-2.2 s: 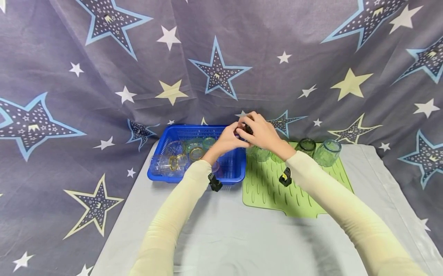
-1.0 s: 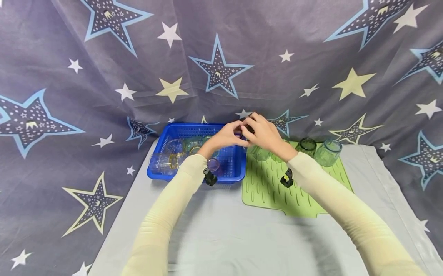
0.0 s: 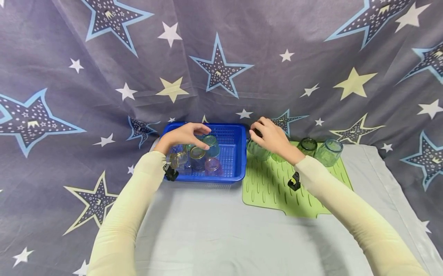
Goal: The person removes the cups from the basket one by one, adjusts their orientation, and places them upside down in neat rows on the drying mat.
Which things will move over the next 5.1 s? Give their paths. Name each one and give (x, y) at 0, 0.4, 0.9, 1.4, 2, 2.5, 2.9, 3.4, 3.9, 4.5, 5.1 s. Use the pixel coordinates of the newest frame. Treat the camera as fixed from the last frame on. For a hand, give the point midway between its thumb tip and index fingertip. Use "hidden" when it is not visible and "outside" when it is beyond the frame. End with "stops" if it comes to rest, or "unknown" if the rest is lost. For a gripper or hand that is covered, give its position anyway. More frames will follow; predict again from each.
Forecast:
dark green glass cup: (256, 142) (259, 147) (261, 151) (261, 155) (260, 159) (259, 163) stops
yellow glass cup: (178, 160) (178, 160) (178, 160) (178, 160) (177, 160) (177, 161) (177, 161) (178, 161) (177, 160) (180, 158) (186, 152)
left hand: (204, 139) (188, 142) (172, 154) (167, 159) (167, 160) (166, 161) (166, 161) (167, 161) (166, 161) (172, 159) (186, 152)
right hand: (245, 131) (248, 137) (249, 141) (249, 145) (248, 152) (247, 154) (247, 156) stops

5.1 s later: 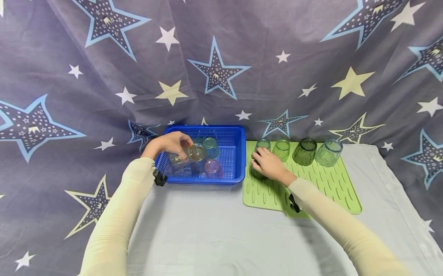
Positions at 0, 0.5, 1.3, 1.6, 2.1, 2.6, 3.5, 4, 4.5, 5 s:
yellow glass cup: (185, 154) (200, 146) (221, 135) (227, 135) (232, 137) (234, 139) (236, 141) (241, 143) (246, 143) (248, 142)
left hand: (185, 154) (199, 141) (217, 130) (221, 131) (225, 132) (229, 133) (232, 137) (237, 139) (243, 139) (246, 137)
right hand: (247, 160) (247, 160) (247, 160) (247, 160) (247, 160) (246, 160) (250, 151) (247, 134) (239, 133) (240, 133)

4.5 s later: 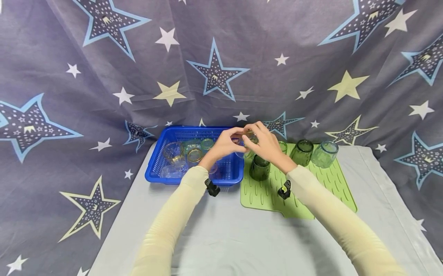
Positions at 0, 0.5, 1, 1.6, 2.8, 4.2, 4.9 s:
yellow glass cup: (245, 144) (246, 143) (248, 143) (249, 145) (260, 146) (279, 150) (281, 153)
left hand: (242, 140) (245, 139) (246, 139) (247, 140) (224, 140) (208, 163) (208, 167)
right hand: (238, 134) (238, 134) (240, 133) (243, 133) (249, 133) (270, 139) (273, 142)

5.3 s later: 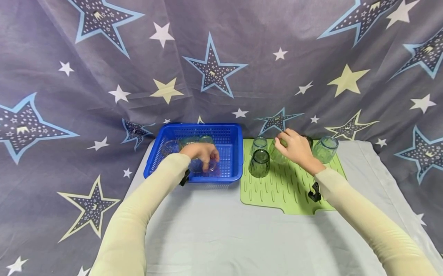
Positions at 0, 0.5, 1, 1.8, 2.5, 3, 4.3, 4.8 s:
yellow glass cup: (280, 151) (281, 154) (281, 157) (279, 161) stops
pink glass cup: (212, 166) (213, 165) (214, 165) (214, 165) (214, 165) (215, 165) (218, 164) (220, 162)
left hand: (207, 166) (207, 167) (209, 164) (209, 163) (209, 163) (209, 163) (211, 162) (214, 159)
right hand: (272, 140) (272, 144) (272, 146) (271, 150) (269, 154) stops

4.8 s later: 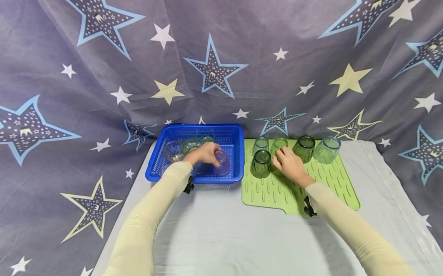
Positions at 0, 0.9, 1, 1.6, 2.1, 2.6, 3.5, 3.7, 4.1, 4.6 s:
pink glass cup: (221, 163) (226, 156) (226, 156) (223, 154) (223, 152) (227, 148) (242, 140) (244, 139) (246, 139) (248, 139)
left hand: (215, 160) (220, 153) (220, 152) (221, 150) (222, 148) (226, 145) (241, 139) (243, 139) (247, 138) (248, 139)
right hand: (270, 156) (269, 156) (269, 156) (269, 156) (268, 156) (267, 146) (241, 130) stops

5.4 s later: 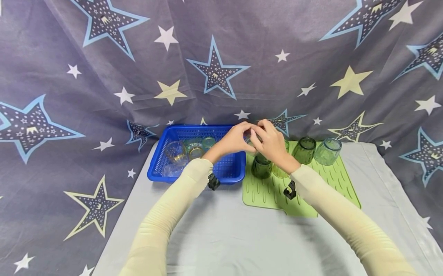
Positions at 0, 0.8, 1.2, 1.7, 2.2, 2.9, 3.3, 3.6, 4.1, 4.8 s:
pink glass cup: (252, 140) (266, 138) (278, 138) (290, 139) (300, 145) (302, 152) (301, 153) (302, 155) (301, 159) (301, 161)
left hand: (252, 140) (218, 141) (202, 145) (193, 151) (193, 155) (193, 156) (194, 157) stops
right hand: (247, 130) (261, 125) (273, 122) (286, 122) (295, 128) (298, 139) (297, 142) (297, 144) (295, 148) (293, 151)

